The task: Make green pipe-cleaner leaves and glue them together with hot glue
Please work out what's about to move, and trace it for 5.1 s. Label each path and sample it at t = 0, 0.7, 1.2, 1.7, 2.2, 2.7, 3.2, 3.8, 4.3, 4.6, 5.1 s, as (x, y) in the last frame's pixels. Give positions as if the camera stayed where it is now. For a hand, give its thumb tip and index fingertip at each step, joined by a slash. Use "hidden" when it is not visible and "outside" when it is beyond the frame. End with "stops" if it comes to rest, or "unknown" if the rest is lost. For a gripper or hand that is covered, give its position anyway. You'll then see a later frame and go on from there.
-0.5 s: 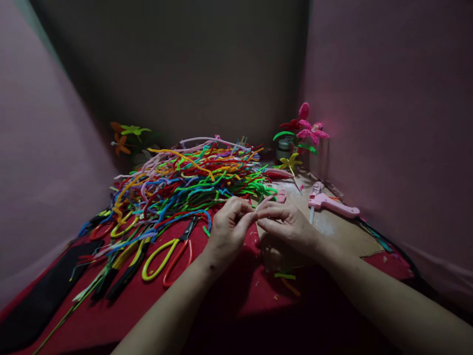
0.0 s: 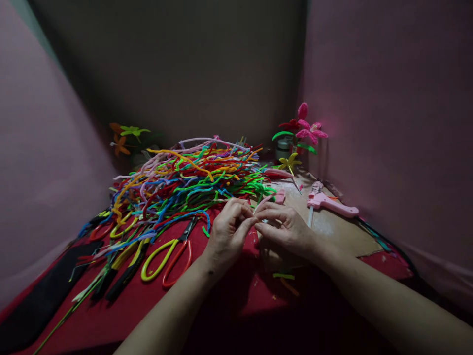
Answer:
green pipe-cleaner flower with pink leaf: (258, 199) (257, 199) (257, 189) (251, 176) (233, 175) (230, 185) (236, 186) (246, 178) (253, 176) (255, 178) (262, 175)
left hand: (255, 217)/(254, 221) (254, 220)/(253, 222) (247, 211)/(244, 220) (253, 207)/(248, 213) (244, 201)/(237, 203) (238, 199)/(238, 202) (237, 204)/(240, 199) (229, 203)/(239, 195) (219, 187)/(227, 193) (223, 193)/(224, 194) (228, 195)/(229, 199)
right hand: (258, 224)/(250, 225) (268, 225)/(260, 212) (258, 234)/(259, 229) (259, 204)/(255, 204) (239, 201)/(241, 205) (237, 214)/(238, 221) (239, 213)/(238, 218) (245, 200)/(248, 215) (253, 198)/(252, 206) (254, 199)/(252, 205) (253, 193)/(252, 203)

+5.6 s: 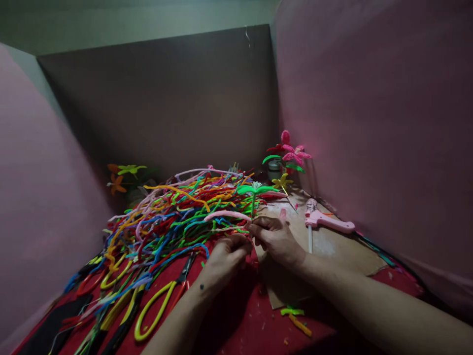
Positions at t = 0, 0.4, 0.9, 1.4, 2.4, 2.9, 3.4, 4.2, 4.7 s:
green pipe-cleaner flower with pink leaf: (251, 200) (249, 182) (267, 179) (274, 183) (269, 185) stops
left hand: (252, 248)/(253, 252) (251, 216)/(246, 223) (280, 200)/(278, 204) (280, 202)/(281, 209) (174, 302)/(176, 291) (157, 315)/(164, 301) (156, 311)/(155, 314) (187, 258)/(184, 266) (201, 245)/(203, 248)
right hand: (247, 224)/(252, 238) (247, 245)/(256, 262) (247, 263)/(256, 272) (245, 263)/(253, 270) (237, 276)/(251, 284) (238, 274)/(253, 283) (239, 276)/(253, 285) (270, 263)/(261, 262) (254, 257)/(252, 263)

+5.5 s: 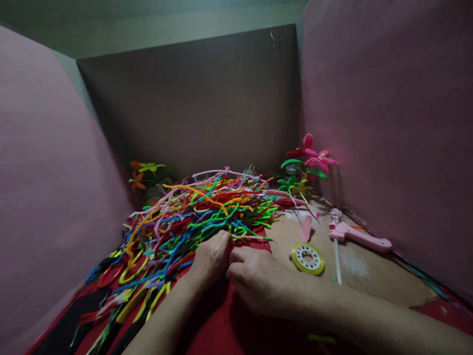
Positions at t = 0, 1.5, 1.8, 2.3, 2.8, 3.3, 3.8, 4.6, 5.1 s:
bright green pipe cleaner: hidden (251, 242) (251, 237) (252, 241) (283, 251) (272, 229) (271, 244) (279, 243) (277, 237)
left hand: (229, 246)/(231, 250) (235, 245)/(239, 245) (233, 245)/(238, 244) (230, 251)/(236, 249) (270, 289)/(272, 293) (251, 265)/(255, 268) (251, 268)/(253, 276) (250, 272)/(255, 280) (244, 266)/(250, 270)
right hand: (238, 281)/(237, 286) (264, 221)/(261, 218) (268, 217)/(267, 212) (269, 220)/(266, 212) (286, 203)/(284, 194) (292, 197)/(286, 194) (272, 210)/(268, 213) (280, 200)/(280, 200) (286, 199)/(291, 202)

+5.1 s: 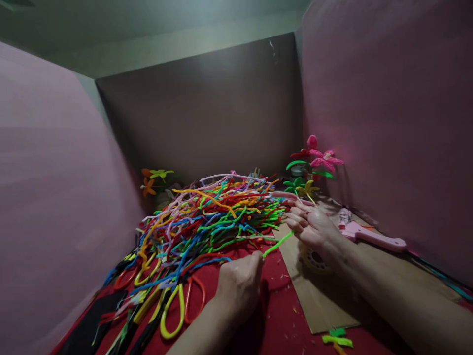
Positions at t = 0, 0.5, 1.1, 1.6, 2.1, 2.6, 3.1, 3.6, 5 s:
bright green pipe cleaner: (285, 238) (269, 220) (278, 223) (276, 229) (278, 229) (283, 211) (297, 214) (294, 217) (274, 234)
left hand: (253, 267)/(260, 271) (256, 262)/(261, 258) (260, 269)/(263, 266) (266, 267)/(266, 260) (262, 266)/(263, 260) (250, 234)/(254, 236) (260, 239)/(263, 241) (266, 240)/(266, 246) outside
right hand: (293, 200)/(298, 203) (263, 234)/(259, 240) (277, 221)/(274, 216) unknown

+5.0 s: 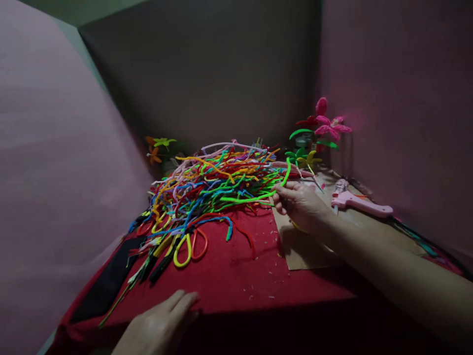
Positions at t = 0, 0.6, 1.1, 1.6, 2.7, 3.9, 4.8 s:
bright green pipe cleaner: (265, 196) (257, 195) (254, 202) (255, 205) (259, 207) (247, 200) (267, 202)
left hand: (195, 307)/(209, 291) (251, 187)/(253, 191) (261, 202)/(259, 206) (259, 201)/(259, 209) (256, 207)/(252, 215) (248, 201)/(247, 204) (252, 201)/(253, 205)
right hand: (274, 187)/(276, 190) (262, 191)/(261, 196) (262, 197)/(264, 205) (262, 203)/(262, 205) (265, 209)/(263, 211) (230, 295)/(220, 304) (280, 177)/(282, 180)

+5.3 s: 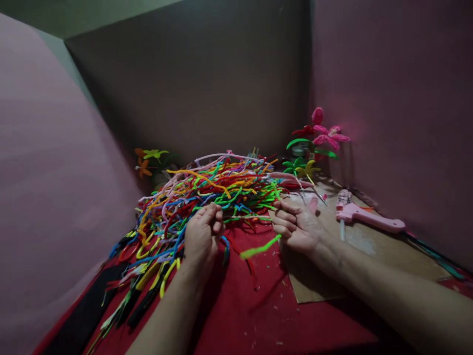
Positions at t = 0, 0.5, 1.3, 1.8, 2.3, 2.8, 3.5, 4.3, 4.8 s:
bright green pipe cleaner: (276, 239) (273, 266) (273, 268) (270, 265) (269, 262) (269, 260) (269, 259) (273, 260) (274, 260)
left hand: (221, 204)/(222, 210) (228, 221)/(231, 220) (236, 216)/(237, 217) (234, 217)/(236, 216) (225, 226)/(229, 223) (228, 225)/(232, 223) (234, 224)/(235, 226) (235, 223)/(236, 223) (236, 221)/(236, 222)
right hand: (278, 204)/(280, 206) (267, 214)/(264, 233) (263, 220)/(260, 234) (266, 218)/(260, 231) (267, 217)/(260, 229) (267, 217)/(260, 227) (267, 216)/(260, 228) (267, 218)/(263, 226) (271, 212)/(262, 226)

